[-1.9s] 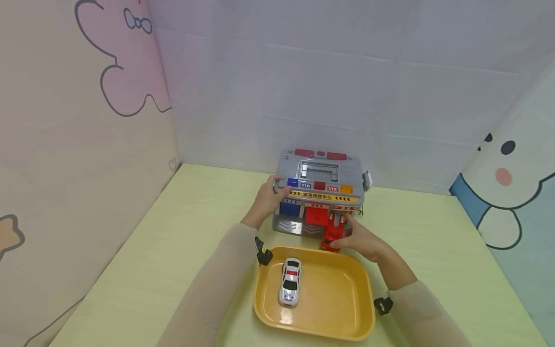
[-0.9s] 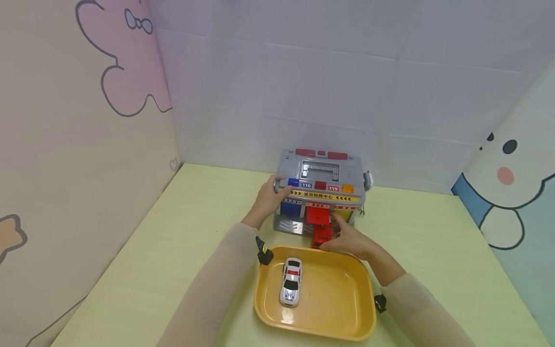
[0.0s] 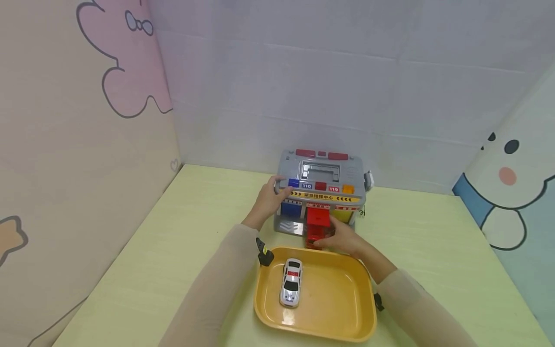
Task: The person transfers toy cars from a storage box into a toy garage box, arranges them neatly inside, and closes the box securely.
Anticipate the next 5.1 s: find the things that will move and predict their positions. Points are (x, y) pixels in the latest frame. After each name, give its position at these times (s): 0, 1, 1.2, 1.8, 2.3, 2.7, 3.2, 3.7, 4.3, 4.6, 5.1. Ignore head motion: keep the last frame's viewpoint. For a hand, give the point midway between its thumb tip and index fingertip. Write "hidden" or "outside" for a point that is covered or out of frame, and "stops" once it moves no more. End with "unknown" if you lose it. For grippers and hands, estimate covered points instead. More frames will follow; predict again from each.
right hand: (315, 228) (321, 223) (320, 227) (319, 227) (319, 228) (320, 228) (325, 228) (328, 224) (330, 217) (326, 210) (323, 205)

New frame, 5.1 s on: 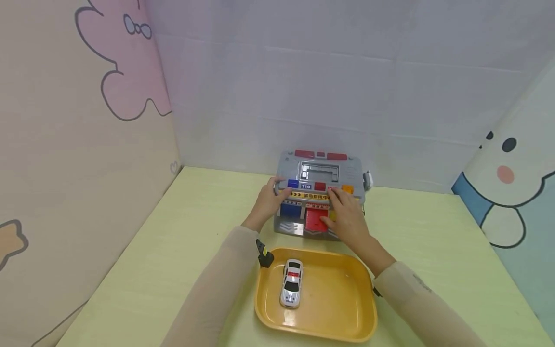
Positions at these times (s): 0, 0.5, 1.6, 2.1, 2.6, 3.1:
right hand: (323, 205) (323, 205) (323, 203) (323, 203) (330, 201) (340, 196)

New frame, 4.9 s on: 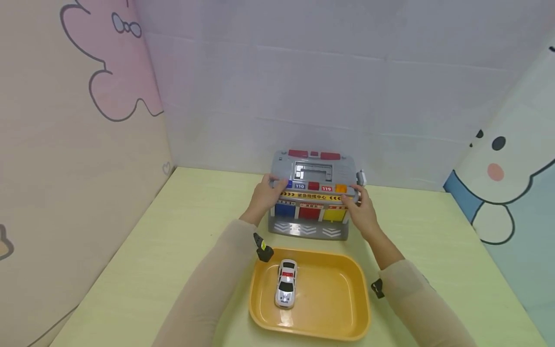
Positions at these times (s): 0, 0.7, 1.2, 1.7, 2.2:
left hand: (280, 179) (280, 180) (280, 180) (275, 182) (269, 191)

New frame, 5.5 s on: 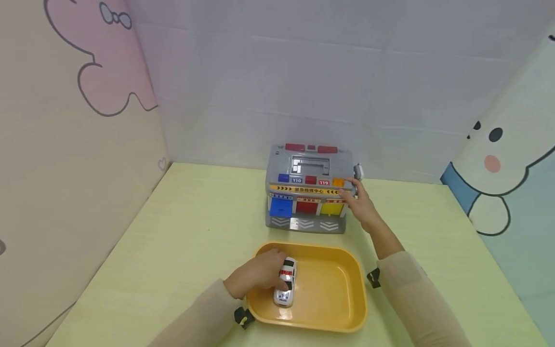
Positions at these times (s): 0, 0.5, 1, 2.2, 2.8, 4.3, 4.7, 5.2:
white toy police car: (286, 280) (288, 279) (292, 281) (291, 271) (285, 256) (275, 233) stops
left hand: (286, 275) (289, 271) (294, 274) (291, 262) (286, 247) (274, 223) (271, 219) (274, 215)

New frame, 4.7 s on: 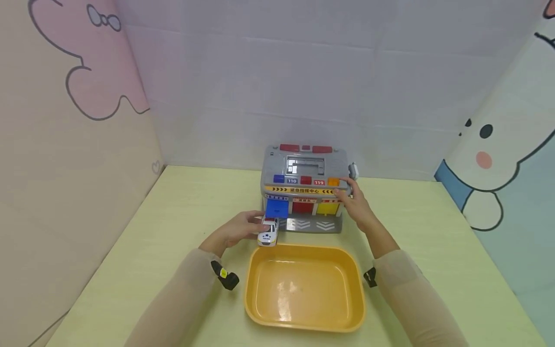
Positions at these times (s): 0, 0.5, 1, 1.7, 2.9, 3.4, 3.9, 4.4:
left hand: (267, 220) (270, 217) (271, 217) (268, 212) (268, 206) (265, 204) (262, 196) (261, 188)

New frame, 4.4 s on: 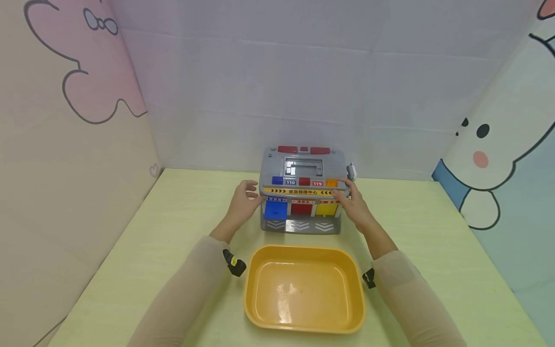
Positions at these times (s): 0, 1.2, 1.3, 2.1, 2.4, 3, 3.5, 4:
left hand: (260, 190) (270, 191) stops

